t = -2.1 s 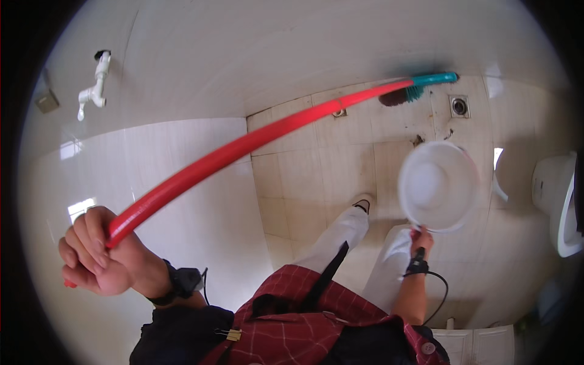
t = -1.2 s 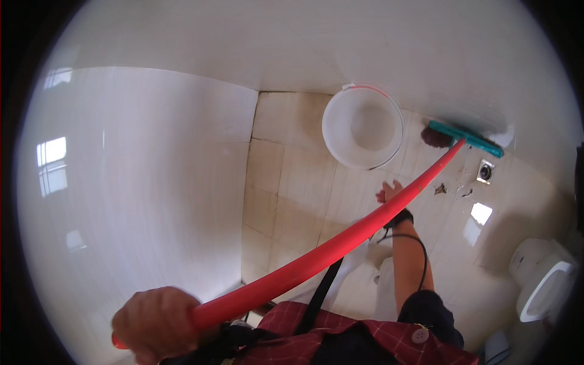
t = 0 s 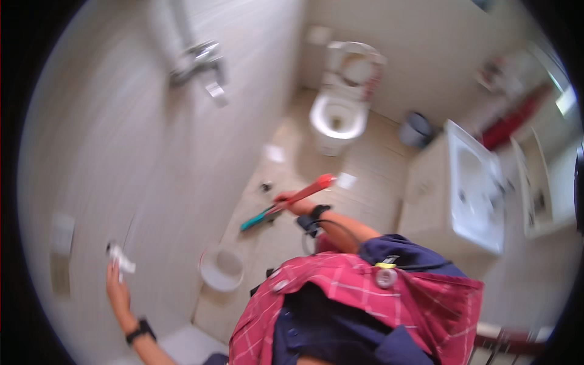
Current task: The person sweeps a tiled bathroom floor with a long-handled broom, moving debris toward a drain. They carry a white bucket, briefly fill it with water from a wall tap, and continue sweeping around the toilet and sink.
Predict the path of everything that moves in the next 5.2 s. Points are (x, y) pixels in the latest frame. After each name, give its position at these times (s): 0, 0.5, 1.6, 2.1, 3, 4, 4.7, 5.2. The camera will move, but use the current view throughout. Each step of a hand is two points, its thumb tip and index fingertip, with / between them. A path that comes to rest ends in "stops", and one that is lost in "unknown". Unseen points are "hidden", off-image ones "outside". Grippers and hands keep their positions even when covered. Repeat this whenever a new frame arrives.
red-handled broom with teal head: (287, 202) (295, 205) (291, 206) (287, 206) (289, 204) (280, 246) (304, 201) (293, 180)
white tap handle with red dot: (120, 265) (119, 252) (117, 242) (115, 243) (115, 244) (109, 219) stops
left hand: (119, 282)/(115, 261) (118, 263)/(114, 247) (122, 243)/(117, 240) (121, 244)/(116, 246) (116, 241)/(111, 246) (340, 295)/(321, 275) (342, 242)/(325, 250) (349, 198)/(325, 200)
right hand: (279, 205)/(275, 202) (283, 210)/(278, 206) (291, 205)/(288, 203) (289, 207)/(286, 207) (291, 206)/(288, 207) (274, 253)/(268, 254) (292, 203)/(290, 202) (282, 212)/(279, 210)

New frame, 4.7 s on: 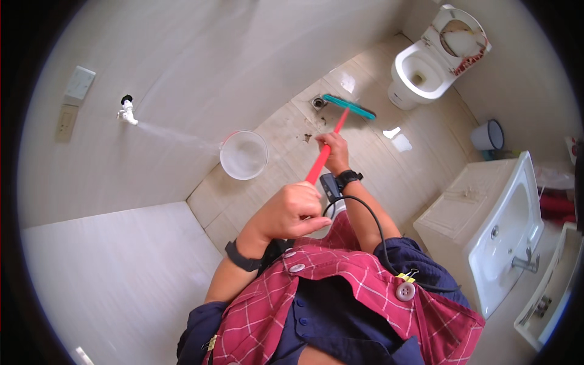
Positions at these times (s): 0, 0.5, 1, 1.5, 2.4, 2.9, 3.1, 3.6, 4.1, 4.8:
red-handled broom with teal head: (327, 149) (324, 122) (353, 101) (272, 149) (250, 174) (271, 166) (272, 174) (280, 204) (346, 215) (394, 287)
left hand: (329, 223)/(306, 219) (350, 192)/(318, 179) (350, 153)/(325, 141) (232, 230)/(214, 216) (203, 266)/(184, 252) (215, 282)/(195, 262) (204, 305)/(191, 277) (260, 287)/(252, 271) (258, 239)/(254, 225) (365, 300)/(362, 296)
right hand: (321, 141)/(320, 139) (304, 147)/(302, 144) (335, 119)/(333, 115) (270, 153)/(269, 150) (251, 183)/(247, 179) (268, 172)/(266, 168) (268, 182)/(267, 176) (323, 197)/(326, 177) (365, 270)/(367, 268) (374, 303)/(373, 302)

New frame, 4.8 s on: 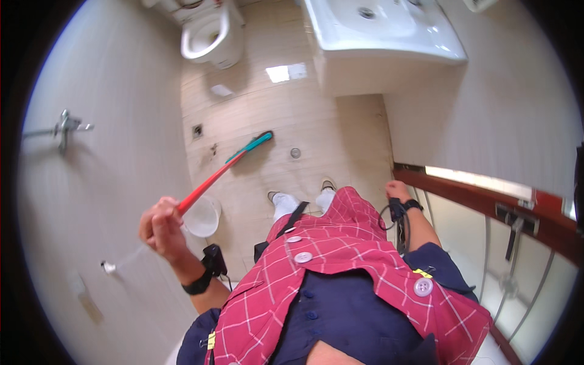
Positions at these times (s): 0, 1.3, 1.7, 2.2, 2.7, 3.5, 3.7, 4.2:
red-handled broom with teal head: (212, 180) (367, 127) (336, 127) (261, 183) (288, 157) (341, 122) (335, 120) (329, 100)
white tap handle with red dot: (108, 268) (108, 268) (108, 268) (108, 268) (108, 268) (141, 296) (143, 304) (151, 332)
left hand: (157, 215)/(169, 214) (346, 194)/(364, 190) (314, 184)/(324, 179) (365, 261)/(360, 259) (296, 305)/(272, 287) (146, 316)/(145, 316) (150, 323)/(140, 317) (249, 256)/(256, 252)
right hand: (386, 187)/(385, 188) (362, 127)/(362, 123) (336, 128)/(337, 126) (257, 172)/(258, 169) (277, 160)/(279, 156) (325, 132)/(326, 131) (322, 131)/(323, 129) (322, 108)/(323, 107)

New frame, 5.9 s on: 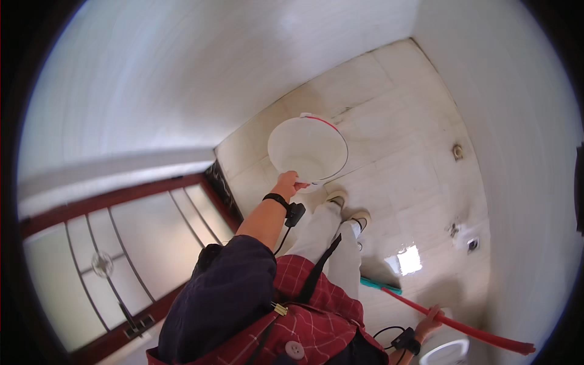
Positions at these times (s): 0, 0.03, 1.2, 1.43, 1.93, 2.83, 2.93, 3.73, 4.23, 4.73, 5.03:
red-handled broom with teal head: (433, 315) (435, 315) (357, 158) (372, 128) (388, 130) (319, 163) (324, 161) (201, 128) (226, 180) (264, 264) (253, 220)
white plastic bucket: (308, 151) (299, 153) (210, 187) (218, 191) (230, 209) (232, 213) (232, 211) (233, 247) (252, 279) (254, 292) (258, 289)
left hand: (298, 174)/(301, 175) (292, 176)/(296, 178) (225, 207)/(231, 205) (233, 213)/(240, 212) (243, 229)/(249, 228) (240, 227)/(246, 226) (239, 226)/(246, 226) (254, 266)/(259, 263) (269, 295)/(273, 291) (275, 305)/(277, 301) (278, 305)/(280, 301)
right hand: (439, 306)/(434, 309) (440, 305)/(435, 308) (367, 165)/(366, 161) (382, 139)/(373, 130) (382, 116)/(384, 135) (314, 150)/(311, 165) (315, 150)/(314, 160) (200, 132)/(203, 129) (225, 190)/(224, 182) (266, 271)/(260, 264) (253, 226)/(246, 222)

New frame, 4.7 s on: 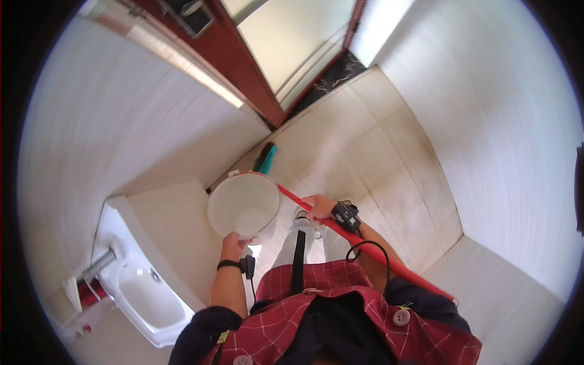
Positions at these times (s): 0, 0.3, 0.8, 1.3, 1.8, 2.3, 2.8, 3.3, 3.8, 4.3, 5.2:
red-handled broom with teal head: (310, 209) (349, 178) (433, 161) (430, 142) (449, 256) (439, 269) (439, 268) (459, 224) (466, 198) (477, 264) (467, 272)
white plastic bucket: (244, 207) (245, 208) (265, 201) (298, 172) (324, 162) (392, 115) (442, 113) (407, 98) (346, 104) (398, 156) (499, 197)
left hand: (239, 234)/(243, 232) (239, 235)/(244, 233) (254, 227)/(255, 228) (281, 200)/(281, 198) (307, 178)/(306, 180) (382, 111)/(377, 112) (437, 94)/(430, 97) (393, 90)/(387, 94) (331, 101)/(324, 112) (389, 157)/(382, 162) (500, 189)/(494, 190)
right hand: (311, 217)/(299, 203) (346, 182)/(336, 169) (430, 163)/(425, 152) (427, 141)/(422, 132) (450, 252)/(448, 245) (438, 268)/(438, 260) (439, 265)/(440, 259) (459, 227)/(457, 215) (464, 198)/(463, 199) (477, 262)/(475, 258) (468, 270)/(468, 265)

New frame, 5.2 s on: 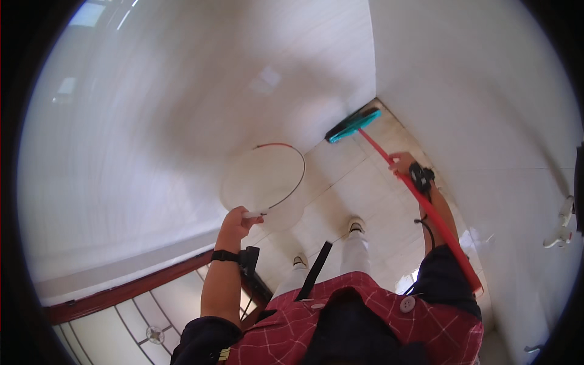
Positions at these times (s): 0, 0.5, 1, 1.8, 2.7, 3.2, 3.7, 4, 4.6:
red-handled broom with teal head: (394, 165) (421, 234) (418, 232) (416, 229) (415, 236) (418, 240) (429, 161) (423, 168) (425, 166)
white plastic bucket: (264, 184) (291, 170) (299, 152) (325, 142) (368, 78) (344, 126) (298, 164) (298, 171) (301, 174)
left hand: (246, 210)/(252, 213) (265, 170)/(269, 174) (267, 149)/(271, 158) (298, 140)/(301, 146) (335, 48)/(332, 58) (312, 101)/(312, 106) (262, 170)/(263, 174) (267, 186)/(265, 188) (270, 191)/(272, 193)
right hand: (388, 171)/(386, 162) (415, 239)/(415, 228) (412, 237)/(411, 227) (413, 236)/(410, 227) (412, 241)/(410, 232) (415, 243)/(414, 230) (431, 167)/(425, 157) (422, 171)/(421, 170) (422, 165)/(421, 162)

